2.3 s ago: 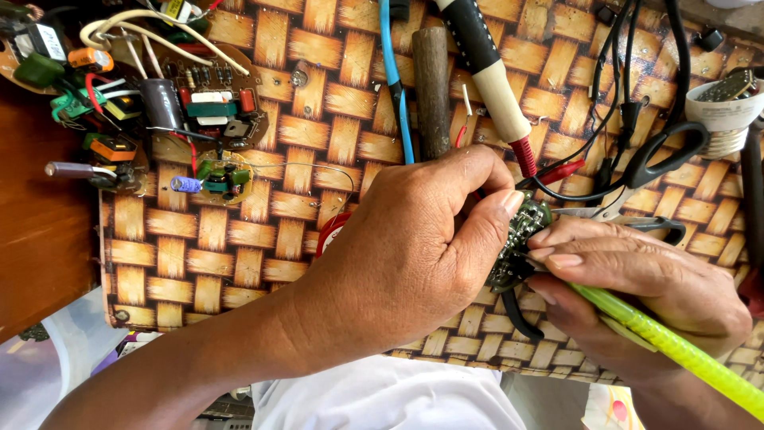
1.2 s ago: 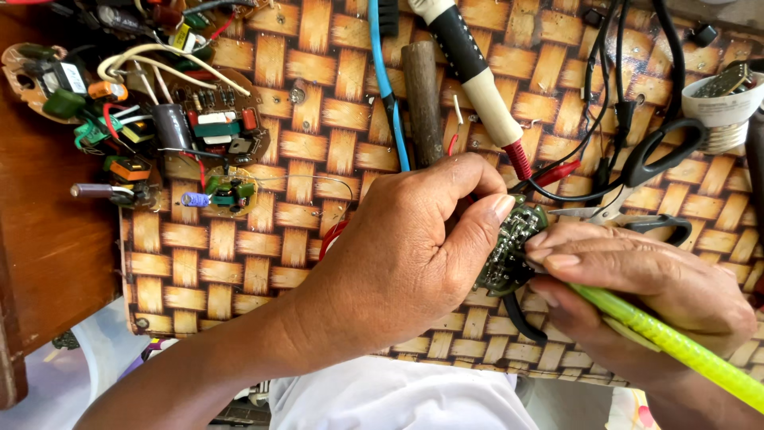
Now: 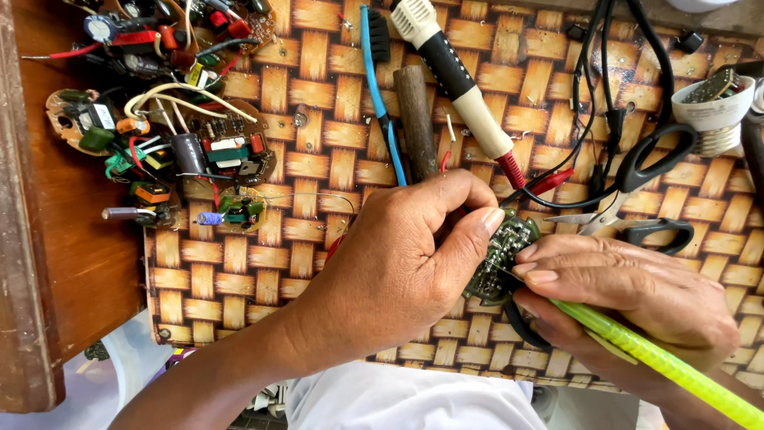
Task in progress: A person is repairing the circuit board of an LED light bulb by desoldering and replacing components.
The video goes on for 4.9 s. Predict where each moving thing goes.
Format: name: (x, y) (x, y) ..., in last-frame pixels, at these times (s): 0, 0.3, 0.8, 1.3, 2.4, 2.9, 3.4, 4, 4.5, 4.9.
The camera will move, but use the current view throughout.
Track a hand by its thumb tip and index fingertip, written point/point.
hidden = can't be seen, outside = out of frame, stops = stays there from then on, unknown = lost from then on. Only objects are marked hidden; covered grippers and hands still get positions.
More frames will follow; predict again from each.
round green circuit board: (501, 257) (501, 257) (501, 255) (499, 255) (497, 257) (498, 258) (501, 257) (511, 241) (530, 220) (524, 214)
yellow-green utility knife: (651, 354) (650, 351) (652, 348) (654, 350) (652, 351) (660, 352) (659, 362) (691, 342) (716, 324) (699, 334)
left hand: (493, 212)/(486, 238) (496, 213)/(485, 238) (494, 212)/(487, 238) (494, 212)/(482, 241) (488, 213)/(481, 243) (492, 212)/(482, 241) (496, 211)/(485, 239) (491, 202)/(494, 217) (499, 210)/(493, 206) (489, 209)/(485, 199)
right hand: (525, 303)/(536, 281) (526, 308)/(539, 285) (520, 305)/(536, 280) (522, 302)/(534, 279) (526, 298)/(540, 276) (537, 299)/(550, 281) (534, 302)/(548, 277) (593, 275)/(604, 257) (606, 232)/(620, 208) (608, 244)/(615, 220)

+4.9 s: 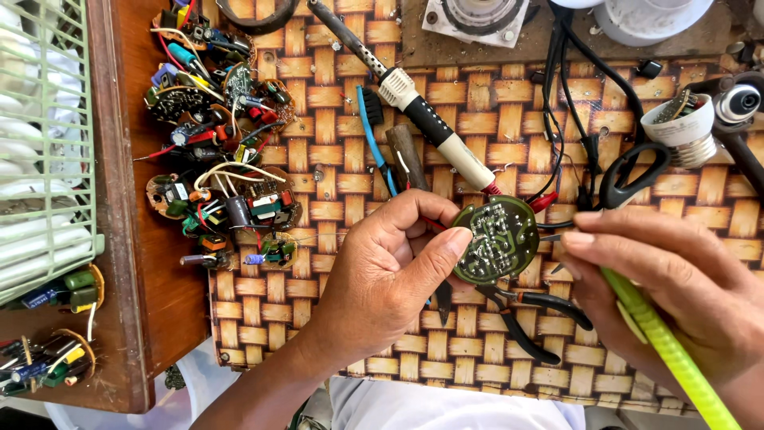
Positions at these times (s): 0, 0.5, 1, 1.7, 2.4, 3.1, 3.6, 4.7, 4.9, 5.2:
round green circuit board: (493, 240) (498, 241) (500, 257) (502, 256) (502, 256) (507, 288) (498, 301) (461, 319) (473, 321) (472, 306)
yellow-green utility knife: (660, 338) (687, 318) (662, 318) (660, 314) (683, 310) (624, 344) (619, 281) (623, 240) stops
black-handled needle-nose pliers: (519, 309) (519, 309) (519, 309) (519, 309) (519, 309) (519, 309) (519, 309) (596, 317) (566, 291) (550, 272)
left hand: (462, 238)/(460, 230) (468, 241)/(475, 231) (477, 246)/(483, 245) (475, 246)/(481, 240) (474, 238)/(483, 238) (472, 267)/(486, 256) (451, 303)/(460, 271) (427, 363)/(412, 326) (443, 372)/(424, 330) (453, 375)/(425, 342)
right hand: (576, 261)/(573, 240) (586, 280)/(605, 246) (541, 287)/(545, 265) (539, 288)/(543, 263) (579, 281)/(581, 255) (616, 260)/(587, 236) (681, 232)/(630, 192) (563, 364)/(588, 295) (532, 342)/(540, 291) (525, 320)/(531, 311)

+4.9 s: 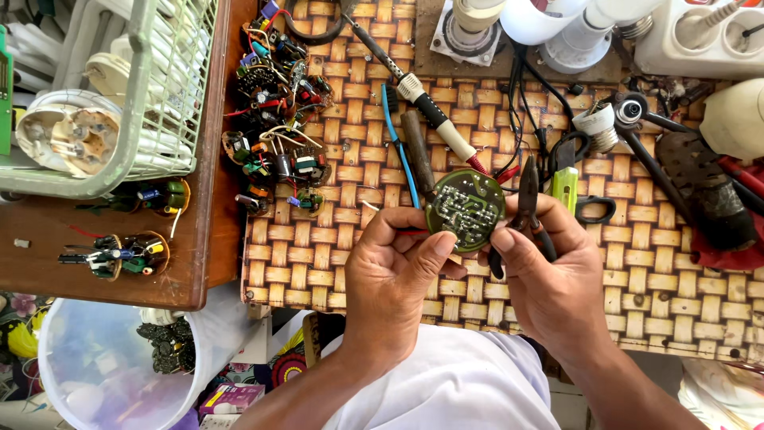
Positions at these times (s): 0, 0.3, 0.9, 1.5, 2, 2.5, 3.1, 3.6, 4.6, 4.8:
round green circuit board: (466, 210) (464, 212) (470, 221) (461, 253) (459, 260) (442, 256) (421, 239) stops
black-handled needle-nose pliers: (525, 219) (514, 209) (521, 202) (507, 213) (494, 204) (505, 208) (507, 261) (498, 250) (501, 253) (503, 254)
left hand: (446, 240)/(432, 227) (452, 245)/(433, 234) (437, 258)/(452, 244) (397, 244)/(397, 206) (445, 259)/(460, 232) (438, 262)/(436, 238) (436, 263)/(408, 216) (435, 262)/(409, 204) (441, 267)/(410, 201) (443, 268)/(412, 203)
right hand: (502, 235)/(507, 207) (498, 225)/(502, 223) (509, 221)/(499, 202) (502, 240)/(492, 224) (490, 236)/(476, 216) (490, 225)/(467, 202) (491, 262)/(519, 266) (479, 254)/(501, 249) (481, 252)/(507, 259) (485, 254)/(511, 262)

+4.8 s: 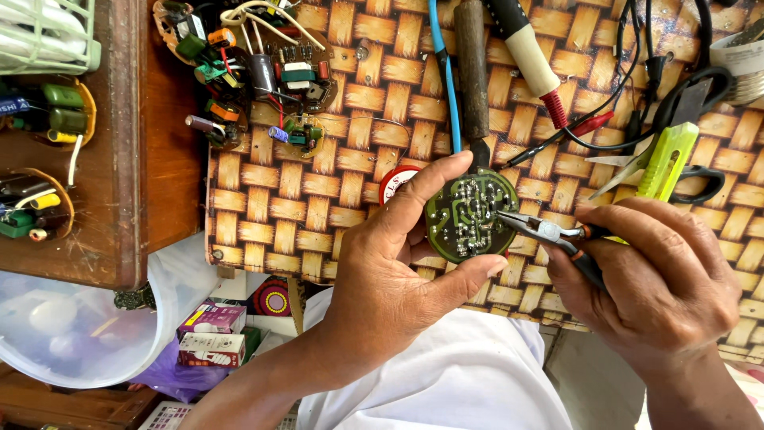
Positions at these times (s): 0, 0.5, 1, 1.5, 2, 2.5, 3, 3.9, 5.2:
round green circuit board: (472, 216) (473, 216) (478, 218) (485, 236) (484, 225) (483, 216) (488, 237) (491, 257) (473, 219)
black-handled needle-nose pliers: (565, 236) (562, 239) (572, 242) (572, 254) (565, 249) (561, 246) (597, 248) (587, 273) (552, 252)
left hand: (499, 264)/(466, 161) (498, 262)/(472, 158) (507, 261)/(465, 160) (511, 265)/(472, 205) (510, 251)/(467, 189) (509, 250)/(471, 162) (505, 296)/(509, 170) (493, 311)/(529, 206) (499, 252)/(454, 174)
right hand: (551, 240)/(582, 255) (550, 246)/(580, 251) (558, 252)/(582, 251) (554, 275)/(577, 253) (553, 261)/(575, 264) (549, 252)/(575, 258) (587, 262)/(613, 251) (589, 286)/(618, 267) (535, 264)/(567, 249)

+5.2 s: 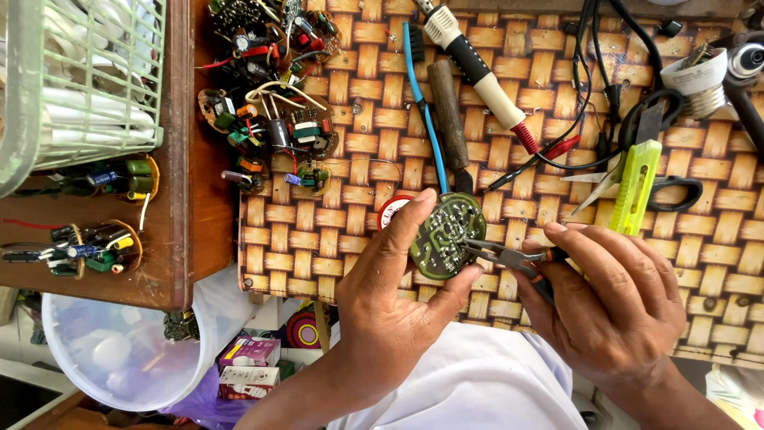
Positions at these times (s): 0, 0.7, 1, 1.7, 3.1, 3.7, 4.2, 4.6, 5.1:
round green circuit board: (448, 236) (448, 238) (447, 237) (442, 239) (438, 245) (449, 258) (453, 260) stops
black-handled needle-nose pliers: (525, 262) (524, 264) (521, 261) (512, 263) (526, 266) (533, 280) (536, 279) (531, 271) (535, 276)
left hand: (476, 264)/(425, 201) (475, 260)/(422, 204) (475, 260)/(420, 206) (472, 254)/(423, 215) (463, 285)/(421, 201) (468, 306)/(444, 209) (471, 308)/(449, 215) (473, 300)/(450, 209) (475, 304)/(456, 212)
right hand: (511, 273)/(540, 258) (513, 278)/(542, 266) (507, 272)/(538, 258) (504, 271)/(535, 275) (514, 274)/(533, 276) (522, 286)/(548, 296) (526, 287)/(555, 288) (520, 279)/(545, 281) (528, 288)/(546, 285)

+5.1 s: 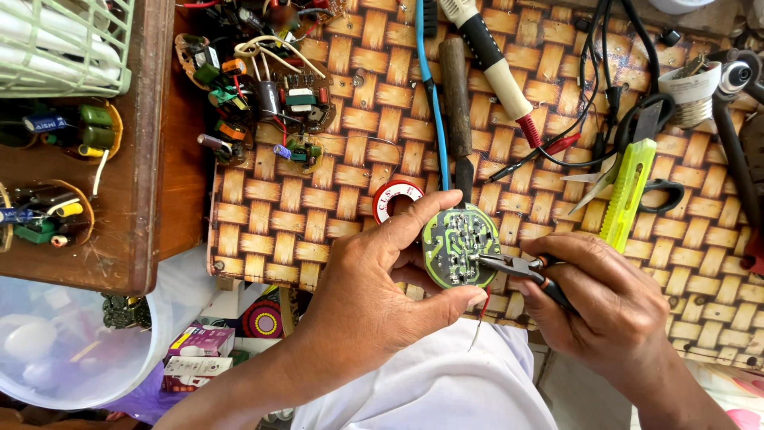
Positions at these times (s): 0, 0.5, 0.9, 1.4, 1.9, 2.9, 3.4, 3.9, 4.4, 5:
round green circuit board: (461, 247) (461, 246) (464, 246) (466, 245) (471, 258) (464, 269) (464, 264) (462, 271) (468, 264) (485, 239)
black-handled needle-nose pliers: (534, 270) (534, 274) (541, 267) (562, 267) (545, 268) (537, 283) (571, 276) (554, 211) (559, 197) (559, 197)
left hand: (479, 296)/(463, 200) (481, 296)/(464, 202) (480, 297)/(465, 196) (481, 295)/(466, 196) (484, 307)/(481, 210) (477, 319)/(481, 223) (478, 316)/(465, 215) (483, 338)/(447, 211) (481, 354)/(465, 199) (497, 317)/(489, 178)
right hand: (527, 282)/(542, 279) (523, 282)/(552, 284) (535, 280)/(547, 270) (547, 275)/(563, 276) (534, 279)/(554, 272) (536, 287)/(560, 283) (558, 288)/(580, 282) (536, 239)/(553, 213) (509, 289)/(497, 239) (519, 263)/(509, 229)

